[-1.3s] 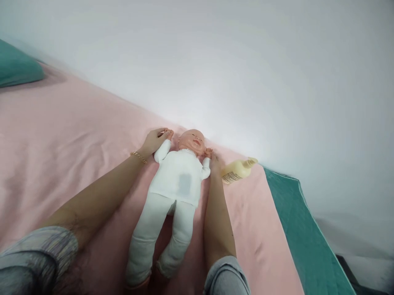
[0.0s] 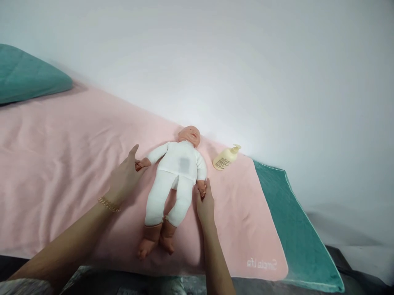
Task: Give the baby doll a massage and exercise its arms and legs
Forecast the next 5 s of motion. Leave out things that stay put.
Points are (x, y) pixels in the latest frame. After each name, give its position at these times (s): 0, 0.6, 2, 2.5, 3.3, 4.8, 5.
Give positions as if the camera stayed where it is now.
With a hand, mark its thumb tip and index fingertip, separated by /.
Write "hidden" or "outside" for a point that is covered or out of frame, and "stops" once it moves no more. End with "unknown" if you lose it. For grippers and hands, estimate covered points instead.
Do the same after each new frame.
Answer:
left hand: (145, 165)/(136, 145) (141, 166)/(132, 151) (172, 129)/(172, 134) (169, 126)/(166, 121) (149, 162)/(145, 148) (174, 130)/(173, 133) (172, 128)/(169, 126)
right hand: (198, 188)/(207, 178) (199, 188)/(208, 178) (191, 135)/(189, 132) (210, 142)/(207, 141) (203, 182)/(209, 170) (192, 138)/(195, 136) (197, 136)/(202, 136)

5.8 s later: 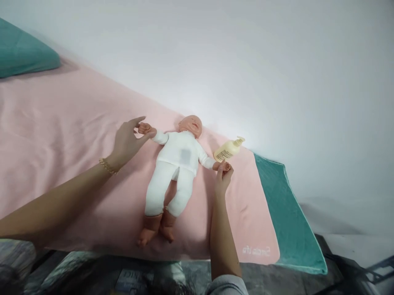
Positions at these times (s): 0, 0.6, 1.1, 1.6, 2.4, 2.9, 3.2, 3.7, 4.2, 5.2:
left hand: (153, 132)/(146, 117) (131, 124)/(132, 128) (125, 124)/(131, 123) (133, 126)/(134, 126) (131, 126)/(129, 121) unknown

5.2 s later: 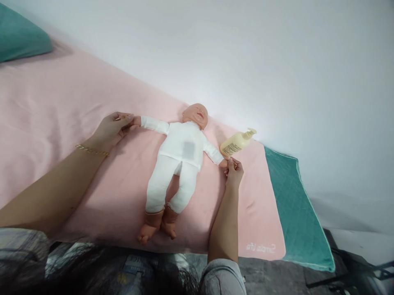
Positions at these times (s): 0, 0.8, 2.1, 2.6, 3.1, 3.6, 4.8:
left hand: (133, 116)/(131, 119) (133, 120)/(134, 113) (136, 118)/(132, 117) (131, 114)/(131, 117) (128, 115)/(132, 112) (111, 107)/(119, 109) (141, 226)/(135, 202)

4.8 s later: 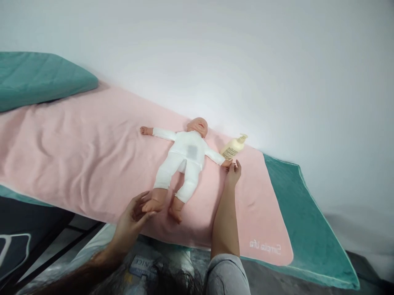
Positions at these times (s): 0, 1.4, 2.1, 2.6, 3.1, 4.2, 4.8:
left hand: (154, 208)/(149, 192) (180, 155)/(177, 141) (149, 199)/(154, 183) (148, 208)/(155, 193) (154, 201)/(158, 186) (167, 165)/(166, 147) (147, 201)/(151, 180)
right hand: (232, 161)/(235, 160) (196, 159)/(196, 150) (232, 162)/(231, 163) (231, 163)/(231, 163) (231, 161)/(234, 160) (206, 157)/(207, 149) (232, 161)/(231, 162)

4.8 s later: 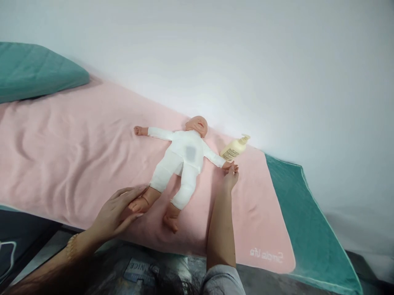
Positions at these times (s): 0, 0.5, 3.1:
left hand: (140, 209)/(145, 186) (139, 211)/(144, 191) (152, 200)/(156, 185)

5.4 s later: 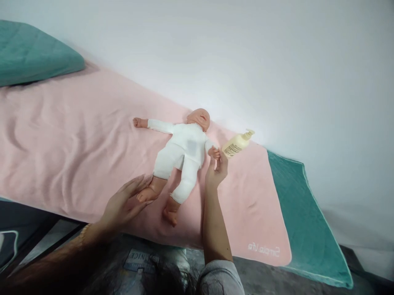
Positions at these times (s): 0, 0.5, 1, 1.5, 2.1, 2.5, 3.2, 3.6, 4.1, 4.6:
left hand: (147, 197)/(147, 176) (167, 167)/(157, 143) (151, 189)/(153, 168) unknown
right hand: (215, 157)/(220, 150) (195, 159)/(191, 152) (224, 157)/(230, 153) (233, 163)/(232, 162) (234, 160)/(236, 158) (200, 158)/(198, 148) (217, 156)/(222, 149) (238, 165)/(234, 163) (197, 210)/(203, 192) (168, 223)/(177, 212)

